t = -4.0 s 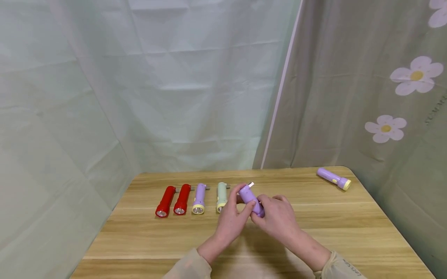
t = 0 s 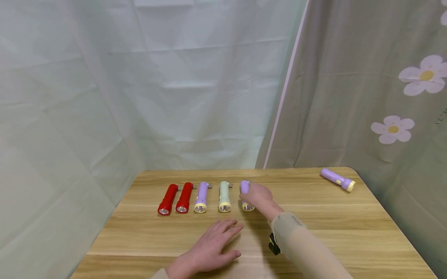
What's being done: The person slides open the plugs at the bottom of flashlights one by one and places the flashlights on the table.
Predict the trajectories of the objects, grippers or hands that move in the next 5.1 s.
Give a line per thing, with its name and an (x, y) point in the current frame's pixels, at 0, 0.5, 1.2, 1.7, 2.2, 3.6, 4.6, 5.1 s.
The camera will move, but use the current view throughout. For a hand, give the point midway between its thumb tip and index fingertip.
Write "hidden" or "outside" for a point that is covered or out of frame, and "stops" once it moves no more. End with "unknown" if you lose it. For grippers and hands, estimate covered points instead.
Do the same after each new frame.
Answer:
left hand: (234, 239) (235, 240) (237, 232) (245, 231) (261, 236) (292, 236) unknown
right hand: (238, 197) (238, 197) (251, 198) (264, 205) (285, 204) (336, 187) (334, 183) (334, 184)

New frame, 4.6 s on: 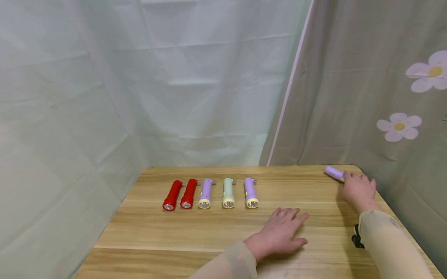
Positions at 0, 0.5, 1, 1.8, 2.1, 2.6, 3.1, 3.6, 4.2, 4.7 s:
purple flashlight with yellow rim: (341, 176) (339, 178) (332, 184) (323, 196) (319, 203) (318, 204) stops
right hand: (338, 180) (339, 181) (330, 187) (321, 201) (317, 209) (313, 204) (311, 208) stops

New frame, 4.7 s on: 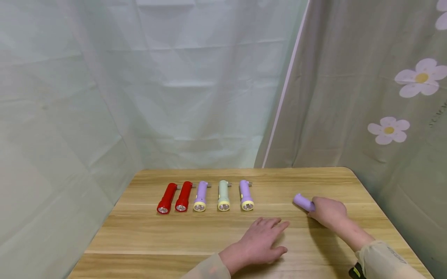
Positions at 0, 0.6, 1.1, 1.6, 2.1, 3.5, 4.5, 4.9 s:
purple flashlight with yellow rim: (309, 206) (308, 204) (297, 200) (292, 200) (285, 200) (262, 196) (259, 196) (258, 196)
left hand: (282, 236) (273, 228) (263, 216) (259, 210) (256, 201) (246, 186) stops
right hand: (305, 213) (299, 208) (289, 202) (281, 199) (274, 202) (254, 200) (251, 201) (250, 200)

